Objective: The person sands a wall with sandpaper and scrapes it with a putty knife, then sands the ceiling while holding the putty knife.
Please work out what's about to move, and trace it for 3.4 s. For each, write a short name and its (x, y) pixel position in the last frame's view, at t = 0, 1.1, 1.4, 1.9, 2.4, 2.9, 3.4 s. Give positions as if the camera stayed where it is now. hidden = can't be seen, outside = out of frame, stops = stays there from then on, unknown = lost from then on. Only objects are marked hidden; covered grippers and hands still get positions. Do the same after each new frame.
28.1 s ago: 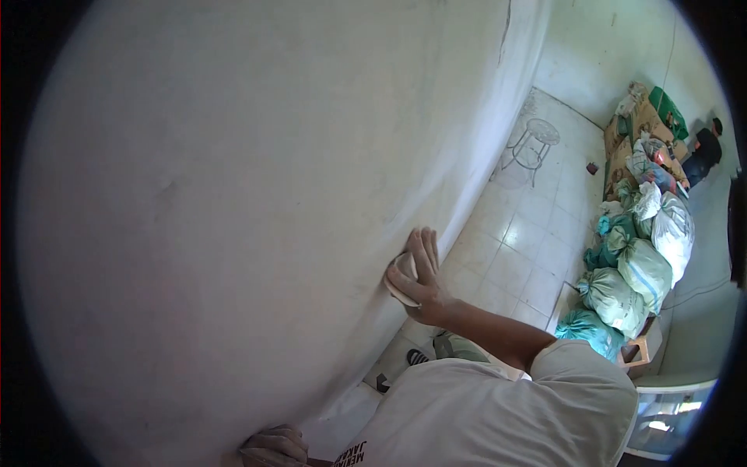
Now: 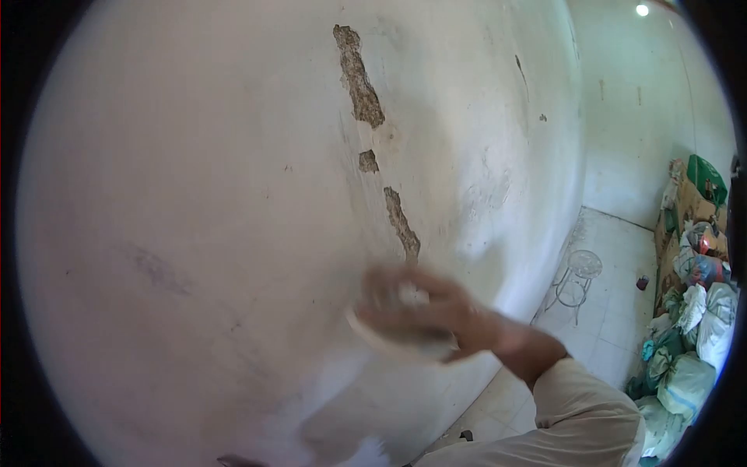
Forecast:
folded sandpaper pad: hidden outside (431, 446) (444, 372) (436, 382) (338, 181) (341, 125)
putty knife: hidden outside outside (474, 397) (481, 360) (483, 262) (480, 271)

